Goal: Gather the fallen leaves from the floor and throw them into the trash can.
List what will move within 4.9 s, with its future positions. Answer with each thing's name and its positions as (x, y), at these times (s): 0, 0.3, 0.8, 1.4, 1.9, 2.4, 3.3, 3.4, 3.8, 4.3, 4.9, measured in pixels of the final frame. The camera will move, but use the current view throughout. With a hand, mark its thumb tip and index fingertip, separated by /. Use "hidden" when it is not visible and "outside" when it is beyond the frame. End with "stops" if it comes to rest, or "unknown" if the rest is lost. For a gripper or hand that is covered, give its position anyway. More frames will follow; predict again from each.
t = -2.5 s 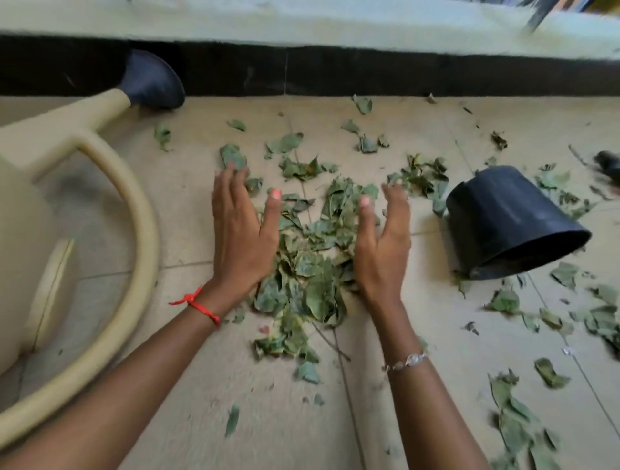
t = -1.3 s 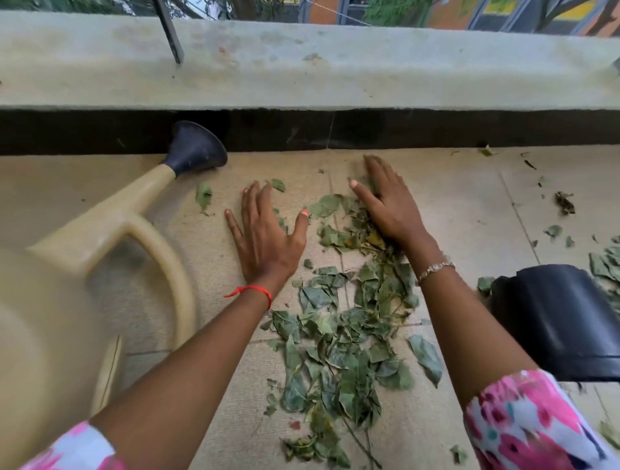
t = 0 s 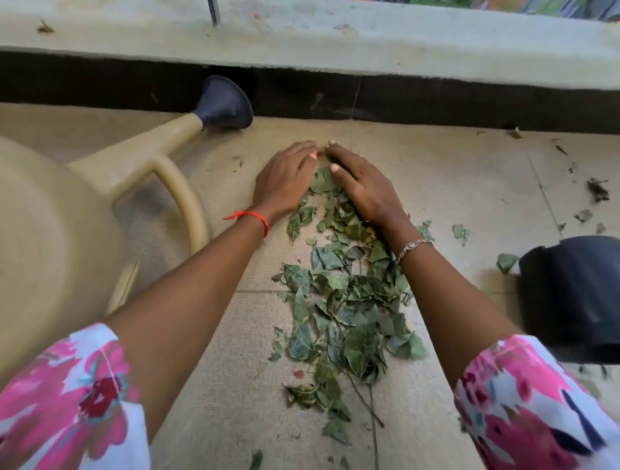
large bunch of green leaves: (344, 291) (344, 289) (343, 320) (351, 317) (353, 314) (345, 315) (322, 368) (321, 359) (308, 334) (256, 346) (259, 359)
left hand: (311, 151)/(317, 144) (311, 166)/(321, 163) (316, 233)/(331, 238) (323, 256)/(332, 227) (327, 261)/(335, 228) (328, 259)/(335, 226) (335, 307)/(353, 271) (336, 300)/(355, 272) (324, 285)/(341, 280) (285, 314)/(287, 269) (260, 306)/(249, 281)
right hand: (334, 163)/(328, 143) (333, 168)/(318, 157) (339, 235)/(334, 253) (387, 246)/(383, 221) (443, 238)/(471, 239) (396, 217)/(407, 201) (346, 354)/(391, 300) (360, 332)/(373, 291) (336, 297)/(321, 281) (285, 300)/(292, 259) (354, 253)/(356, 231)

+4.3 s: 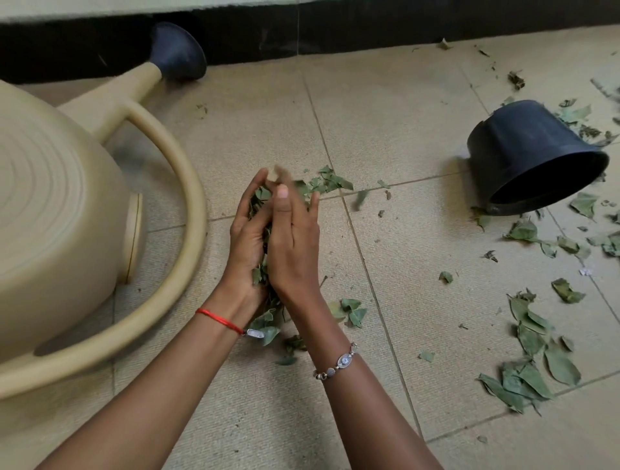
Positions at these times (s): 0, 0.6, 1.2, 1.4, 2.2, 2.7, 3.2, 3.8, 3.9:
large bunch of green leaves: (263, 237) (268, 258) (273, 263) (272, 251) (291, 237) (312, 258) (295, 243) (287, 250) (285, 249)
left hand: (281, 200)/(274, 171) (257, 216)/(243, 190) (260, 222)/(256, 198) (263, 224)/(260, 199) (321, 240)/(306, 221) (316, 239)/(307, 225) (309, 230)/(313, 223) (275, 218)/(298, 213) (275, 217)/(295, 211)
right hand: (279, 185)/(276, 163) (327, 153)/(325, 143) (240, 374)/(292, 264) (242, 301)/(293, 223) (294, 253)/(304, 210) (372, 179)/(374, 171) (311, 233)/(322, 213) (305, 223)/(289, 210) (304, 225)/(284, 214)

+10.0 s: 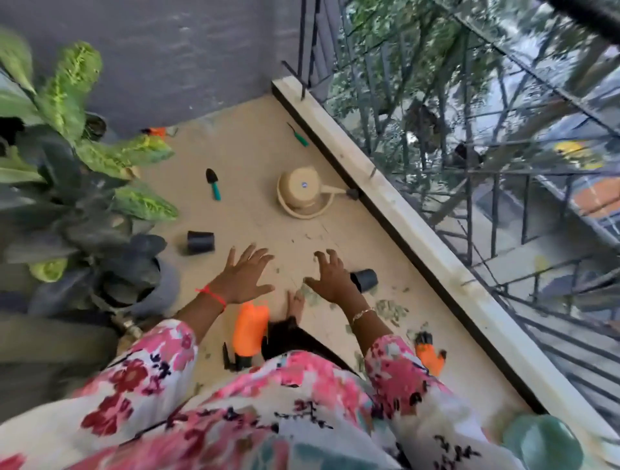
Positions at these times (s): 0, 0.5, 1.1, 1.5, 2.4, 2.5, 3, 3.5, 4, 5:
left hand: (274, 286)/(274, 252) (292, 166)/(292, 140) (295, 136)/(319, 131) (302, 152)/(328, 154) (286, 228)/(307, 230) (286, 234)/(308, 232) (298, 245)/(323, 236) (302, 246)/(322, 236) (311, 254)/(326, 257) (339, 246)/(335, 253)
right hand: (305, 280)/(317, 255) (299, 177)/(313, 163) (321, 153)/(344, 163) (315, 186)/(328, 203) (291, 247)/(289, 259) (285, 255)/(283, 267) (313, 254)/(315, 267) (325, 256)/(332, 262) (313, 265)/(319, 270) (308, 232)/(318, 248)

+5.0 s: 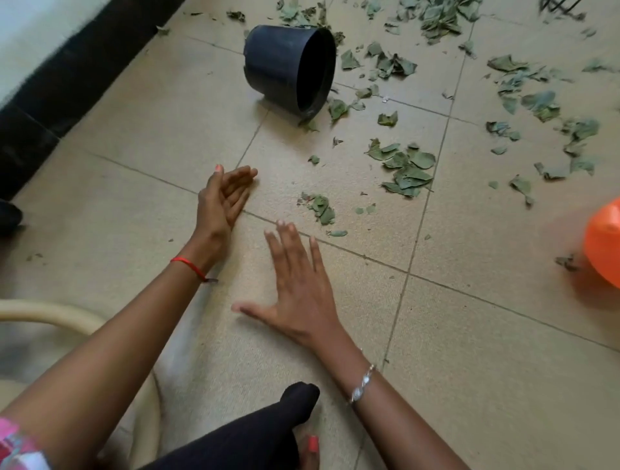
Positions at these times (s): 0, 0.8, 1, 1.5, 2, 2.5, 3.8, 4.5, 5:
small bunch of green leaves: (404, 169) (405, 165) (395, 158) (358, 187) (360, 179) (358, 180) (357, 180) (363, 200) (337, 185)
left hand: (223, 167)/(254, 170) (289, 193)/(259, 163) (323, 161)/(292, 132) (335, 146)/(328, 125) (342, 149)/(328, 121) (342, 147)/(329, 126) (339, 147)/(327, 123) (347, 157)/(350, 138) (341, 153)/(351, 145)
right hand: (234, 302)/(270, 227) (335, 186)/(371, 160) (369, 168)/(408, 145) (349, 116)/(351, 94) (351, 102)/(353, 87) (343, 101)/(342, 100) (357, 107)/(360, 108) (402, 172)/(405, 160) (349, 164)/(337, 149)

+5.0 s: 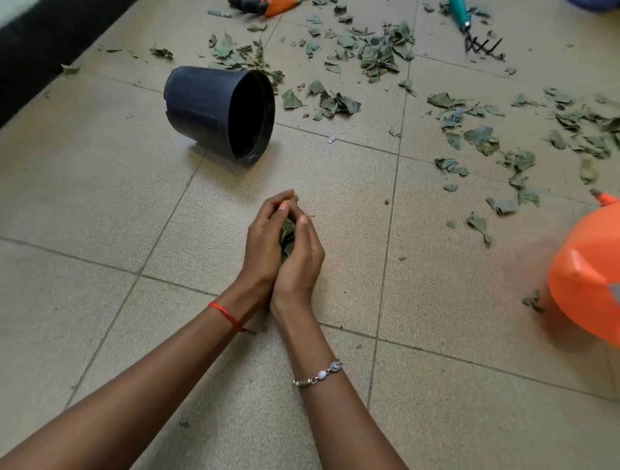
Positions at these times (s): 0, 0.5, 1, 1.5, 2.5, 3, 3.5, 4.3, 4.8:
small bunch of green leaves: (288, 237) (256, 240) (233, 234) (233, 237) hidden hidden (183, 270) (168, 269) (245, 264)
left hand: (287, 206)/(299, 195) (254, 198)/(261, 192) (227, 190)/(227, 196) (227, 192)/(228, 198) (279, 222)/(283, 256) unknown
right hand: (297, 219)/(283, 202) (264, 191)/(270, 174) (233, 304)/(291, 226) (268, 268)/(272, 236) (282, 278)/(277, 259) unknown

